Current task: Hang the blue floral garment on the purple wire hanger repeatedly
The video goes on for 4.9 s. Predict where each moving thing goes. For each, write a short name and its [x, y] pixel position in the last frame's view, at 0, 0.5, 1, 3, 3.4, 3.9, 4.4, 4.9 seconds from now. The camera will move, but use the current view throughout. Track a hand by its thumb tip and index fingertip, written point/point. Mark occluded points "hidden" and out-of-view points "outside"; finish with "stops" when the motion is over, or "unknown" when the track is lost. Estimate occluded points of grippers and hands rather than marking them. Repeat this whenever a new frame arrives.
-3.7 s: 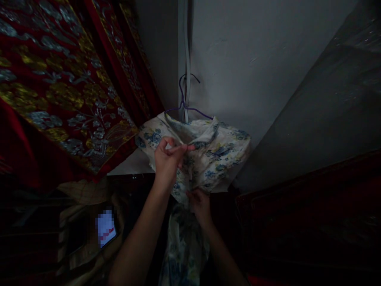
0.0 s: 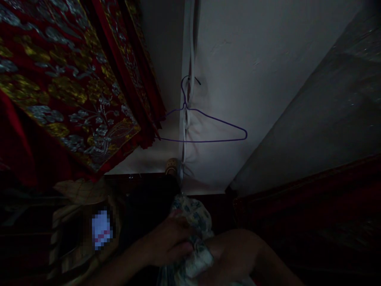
blue floral garment: [192, 234] [187, 194] [186, 191] [184, 199] [160, 221] [187, 170] [179, 184] [178, 187]
purple wire hanger: [187, 112] [187, 112] [189, 109] [142, 134] [156, 156] [208, 86] [196, 111] [196, 111]
left hand: [195, 248]/[200, 244] [143, 179]/[149, 173] [149, 161]/[151, 161] [154, 123]/[154, 129] [193, 131]/[208, 151] [167, 163]/[174, 163] [166, 190]/[165, 182] [168, 201]/[168, 194]
right hand: outside [205, 154]/[194, 141] [217, 148]/[218, 150] [228, 138]/[202, 164] [181, 164]/[184, 140] [226, 131]/[235, 117] [208, 175]/[214, 158] [190, 185]/[187, 190]

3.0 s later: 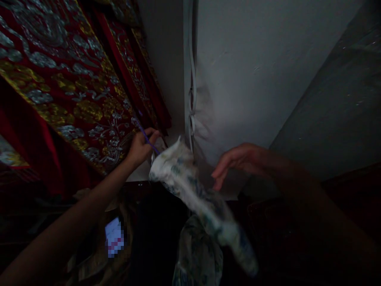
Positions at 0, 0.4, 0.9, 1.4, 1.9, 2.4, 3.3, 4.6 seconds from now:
blue floral garment: [193, 207] [170, 228] [195, 177] [188, 192] [187, 194] [185, 194] [199, 182] [200, 200]
purple wire hanger: [150, 144] [164, 165] [210, 96] [200, 119] stops
left hand: [161, 132]/[161, 138] [197, 139]/[213, 158] [175, 171]/[182, 170] [175, 197]/[173, 189] [178, 208]/[178, 202] [175, 208]/[156, 196] [202, 197]/[204, 199] [156, 167]/[160, 168]
right hand: [231, 145]/[208, 171] [188, 171]/[190, 147] [232, 136]/[239, 122] [216, 181]/[221, 164] [199, 192]/[196, 198] [198, 196]/[201, 210] [206, 133]/[201, 145] [208, 198]/[210, 214]

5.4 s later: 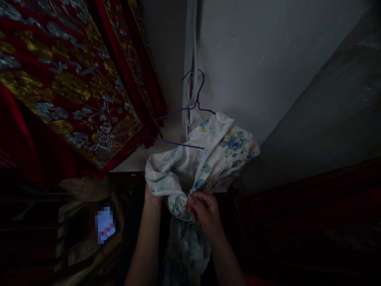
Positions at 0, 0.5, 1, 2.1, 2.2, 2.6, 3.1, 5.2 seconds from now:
blue floral garment: [192, 181] [187, 229] [201, 233] [187, 197] [186, 196] [180, 210] [188, 196] [204, 175]
purple wire hanger: [197, 109] [197, 109] [197, 109] [197, 109] [197, 109] [204, 107] [206, 106] [205, 92]
right hand: [188, 198]/[190, 212] [202, 184]/[192, 193] [211, 178]/[191, 192] [209, 143]/[201, 130] [207, 140]/[199, 130] [215, 146]/[215, 148] [221, 152]/[220, 155] [249, 178]/[255, 152]

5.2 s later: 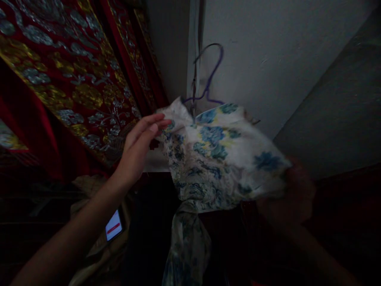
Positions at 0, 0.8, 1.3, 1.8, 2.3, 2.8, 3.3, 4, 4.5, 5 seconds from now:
blue floral garment: [205, 175] [183, 203] [192, 169] [195, 185] [192, 182] [192, 186] [192, 188] [195, 174] [195, 175] [186, 173]
purple wire hanger: [207, 96] [150, 141] [194, 87] [192, 109] stops
left hand: [156, 122]/[163, 116] [150, 140]/[147, 129] [175, 167]/[181, 149] [191, 181]/[192, 182] [188, 193]/[184, 186] [189, 198]/[186, 193] [191, 197]/[190, 193] [195, 194]/[195, 197] [197, 134]/[199, 131] [134, 149]/[141, 157]
right hand: [250, 178]/[256, 153] [220, 136]/[211, 146] [254, 115]/[240, 117] unknown

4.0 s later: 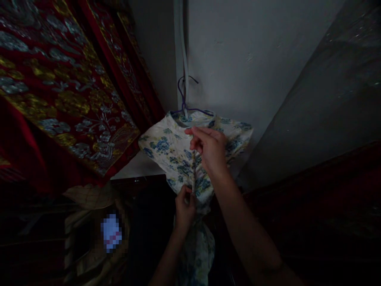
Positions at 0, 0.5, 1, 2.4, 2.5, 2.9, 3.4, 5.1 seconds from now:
blue floral garment: [192, 173] [191, 174] [182, 174] [196, 214] [195, 207] [184, 197] [189, 197] [194, 170]
left hand: [193, 193]/[194, 196] [190, 134]/[191, 131] [127, 154]/[135, 161] unknown
right hand: [192, 125]/[187, 133] [194, 134]/[192, 144] [186, 175]/[187, 186] [202, 185]/[204, 184] [205, 164]/[207, 161] [200, 140]/[197, 143] [208, 140]/[212, 146] unknown

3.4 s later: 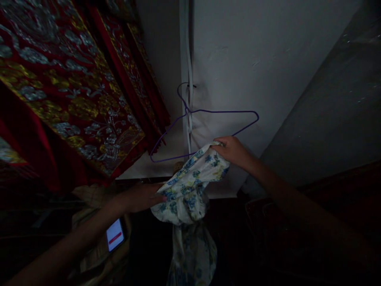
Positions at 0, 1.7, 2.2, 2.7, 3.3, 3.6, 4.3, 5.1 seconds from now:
blue floral garment: [190, 203] [196, 175] [201, 177] [192, 181] [179, 218] [186, 206] [197, 181] [184, 193]
purple wire hanger: [189, 114] [186, 112] [187, 111] [159, 110] [149, 174] [157, 141] [173, 130] [196, 116]

